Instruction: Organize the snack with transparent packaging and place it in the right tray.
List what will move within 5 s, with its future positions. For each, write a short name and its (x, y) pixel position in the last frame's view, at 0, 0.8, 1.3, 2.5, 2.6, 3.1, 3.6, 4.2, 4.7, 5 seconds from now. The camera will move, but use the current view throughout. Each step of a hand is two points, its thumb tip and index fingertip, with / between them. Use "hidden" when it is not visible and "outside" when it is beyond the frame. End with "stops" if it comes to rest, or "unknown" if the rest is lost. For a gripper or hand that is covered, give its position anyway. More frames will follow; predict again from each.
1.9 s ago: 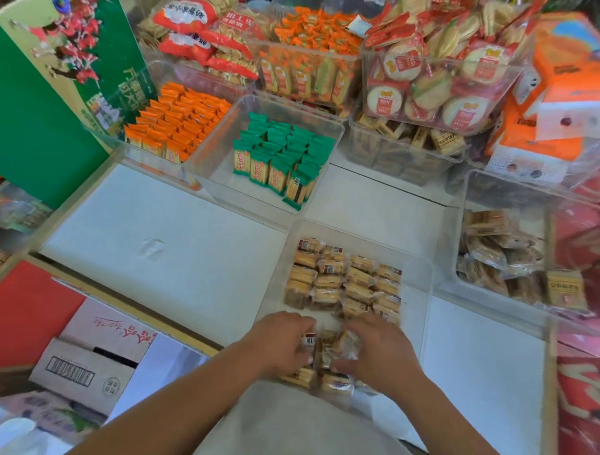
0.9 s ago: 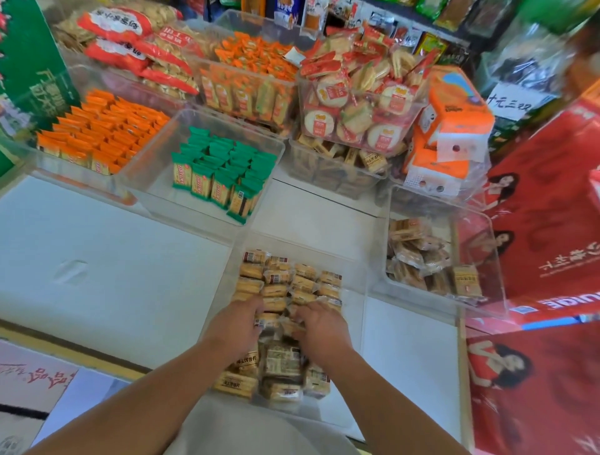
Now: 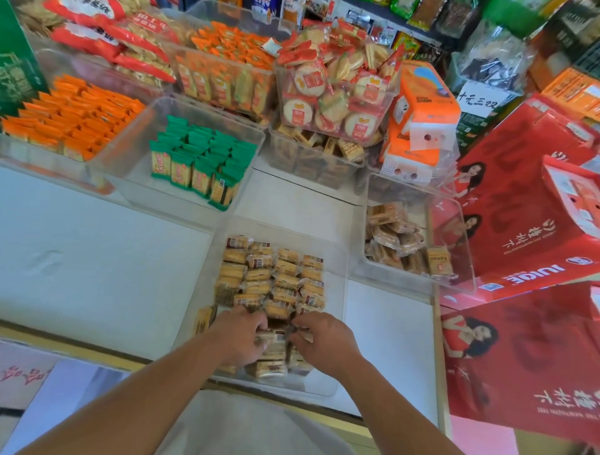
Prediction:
tan snack in clear wrapper: (272, 343) (302, 318) (304, 309) (274, 314) (276, 318) (275, 309) (275, 309) (275, 309) hidden hidden
tan snack in clear wrapper: hidden (268, 338) (269, 344) (244, 321) (248, 327) (271, 339) (270, 343) hidden hidden hidden
tan snack in clear wrapper: hidden hidden hidden hidden hidden hidden (229, 360) (210, 358) (259, 346) (259, 328)
left hand: (268, 347)/(266, 327) (271, 352)/(260, 339) (278, 358)/(267, 330) (238, 341)/(237, 320) (239, 345)/(240, 323) (257, 346)/(262, 332) (223, 335)/(228, 329) (198, 344)/(201, 338) (256, 350)/(270, 308) (264, 339)/(268, 319)
right hand: (293, 330)/(290, 325) (307, 314)/(317, 283) (309, 315)/(313, 295) (261, 320)/(281, 309) (266, 333)/(279, 311) (292, 325)/(282, 313) (271, 346)/(274, 342) (264, 353)/(255, 354) (281, 329)/(275, 333) (261, 337)/(265, 314)

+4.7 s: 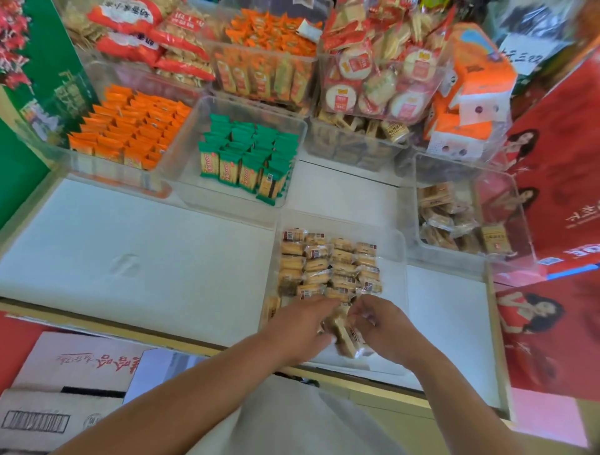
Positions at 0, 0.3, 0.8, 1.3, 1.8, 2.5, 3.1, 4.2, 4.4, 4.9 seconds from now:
tan snack in clear wrapper: (343, 333) (340, 318) (347, 331) (333, 336) hidden hidden hidden hidden hidden hidden
tan snack in clear wrapper: (272, 308) (272, 309) (272, 310) (272, 311) (270, 313) (273, 311) (306, 331) (303, 336) (285, 300) (272, 304)
tan snack in clear wrapper: (301, 326) (301, 326) (301, 326) (301, 326) (292, 333) (303, 316) (348, 305) (345, 297) (324, 304) (307, 316)
left hand: (335, 336)/(342, 297) (342, 326)/(343, 307) (297, 319)/(301, 304) (276, 316)/(280, 299) (270, 316)/(276, 299) (267, 314)/(275, 300) (313, 312)/(297, 313) (304, 334)/(302, 318) (291, 304)/(288, 289) (281, 308)/(274, 288)
right hand: (355, 316)/(351, 320) (341, 324)/(341, 303) (361, 320)/(353, 312) (340, 336)/(329, 332) (289, 329)/(288, 315) (297, 319)/(308, 292) (348, 316)/(365, 294) (343, 301)/(360, 278) (322, 316)/(332, 283) (303, 324)/(302, 300)

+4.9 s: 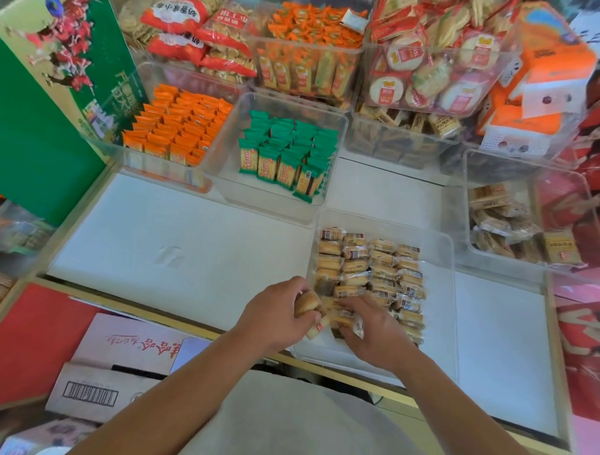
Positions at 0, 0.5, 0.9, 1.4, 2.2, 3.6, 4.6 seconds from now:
tan snack in clear wrapper: (308, 304) (311, 303) (311, 292) (311, 295) (331, 285) (396, 301) (328, 277)
tan snack in clear wrapper: (343, 319) (343, 332) hidden hidden hidden hidden hidden
tan snack in clear wrapper: hidden hidden hidden hidden hidden (353, 326) (294, 295)
left hand: (321, 310)/(313, 289) (317, 312)/(316, 290) (310, 297)/(309, 278) (314, 297)/(309, 274) (324, 300)/(325, 280) (353, 327)/(335, 331) (293, 296)/(292, 284)
right hand: (340, 328)/(339, 302) (344, 340)/(347, 329) (322, 313)/(323, 309) (325, 327)/(330, 316) (334, 297)/(336, 280) (403, 295)/(403, 294) (325, 277)/(327, 265)

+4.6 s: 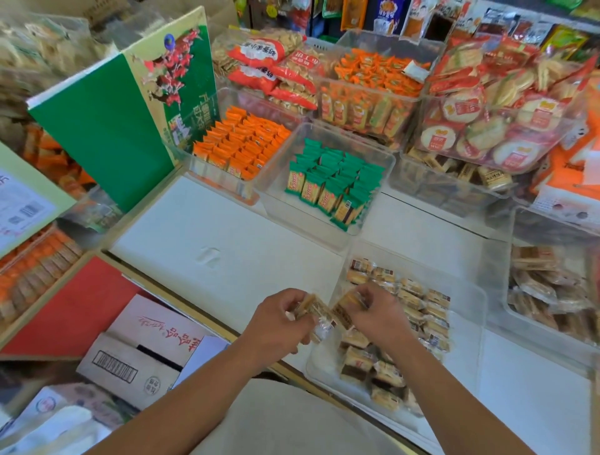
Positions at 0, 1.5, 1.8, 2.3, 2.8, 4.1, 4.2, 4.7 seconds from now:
tan snack in clear wrapper: (351, 306) (346, 322) (340, 329) (340, 334) stops
tan snack in clear wrapper: (356, 366) (356, 366) (356, 366) (355, 370) (354, 359) (348, 378) (340, 377) (337, 353)
left hand: (315, 316)/(317, 305) (325, 323)/(318, 304) (326, 336)/(321, 313) (318, 340)/(316, 319) (322, 338)/(317, 313) (351, 373)/(350, 379) (340, 361)/(342, 368) (332, 342)/(330, 345)
right hand: (349, 305)/(352, 294) (353, 328)/(354, 313) (346, 342)/(347, 320) (349, 355)/(361, 343) (356, 368)/(367, 340) (390, 377)/(397, 369) (369, 387)/(368, 366) (337, 360)/(336, 343)

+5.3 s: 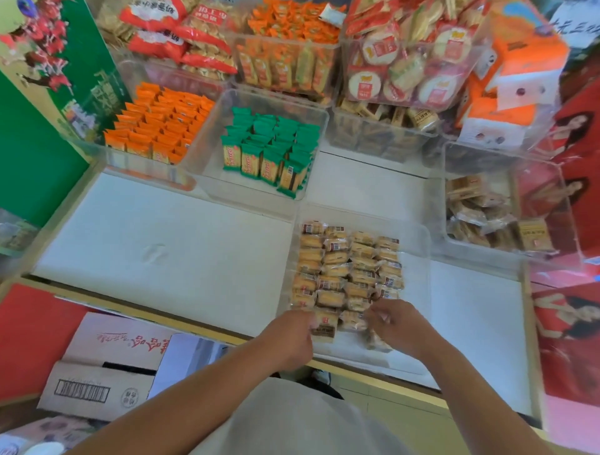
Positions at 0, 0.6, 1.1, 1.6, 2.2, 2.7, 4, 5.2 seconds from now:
clear plastic tray of light tan snacks: (356, 283) (356, 283) (356, 283) (356, 283) (358, 277) (371, 219) (373, 178) (370, 179)
clear plastic tray of dark brown snacks: (503, 210) (503, 210) (503, 210) (503, 210) (503, 210) (503, 210) (502, 212) (465, 329)
tan snack in clear wrapper: (323, 325) (332, 326) (328, 328) (329, 328) (339, 318) hidden hidden hidden
left hand: (308, 332)/(320, 320) (318, 324)/(331, 316) (311, 330)/(322, 325) (333, 345)/(333, 331) (357, 351)/(349, 341) (373, 278)/(363, 277) (426, 239)/(431, 238) (404, 355)/(404, 337)
right hand: (367, 311)/(368, 323) (355, 330)/(362, 317) (358, 317)/(356, 321) (388, 310)/(380, 307) (377, 358)/(386, 353) (394, 296)/(403, 293) (456, 247)/(464, 247) (533, 371)/(555, 356)

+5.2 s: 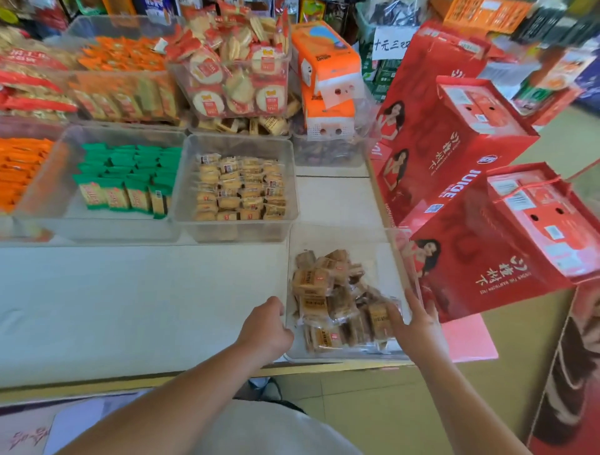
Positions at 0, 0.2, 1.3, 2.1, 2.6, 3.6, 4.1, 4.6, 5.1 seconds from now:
clear plastic tray of dark brown snacks: (349, 293) (340, 297) (257, 299) stops
dark brown snack in clear wrapper: hidden hidden (244, 260) (251, 268) (267, 244) (316, 234) (296, 221) (284, 229) (263, 239)
dark brown snack in clear wrapper: hidden hidden hidden (267, 275) (276, 273) (293, 270) (267, 228) (264, 238) (232, 254)
left hand: (287, 331)/(283, 315) (272, 339)/(268, 318) (237, 263)/(239, 257) (246, 272)/(256, 261) (269, 243)/(267, 238) (291, 272)/(290, 259) (279, 222)/(259, 233) (278, 253)/(258, 229) (250, 259)/(241, 229)
right hand: (391, 307)/(407, 289) (378, 308)/(414, 287) (294, 272)/(296, 254) (291, 254)/(291, 240) (276, 252)/(277, 229) (321, 235)/(324, 224) (299, 215)/(306, 209) (289, 222)/(289, 224) (268, 235)/(269, 230)

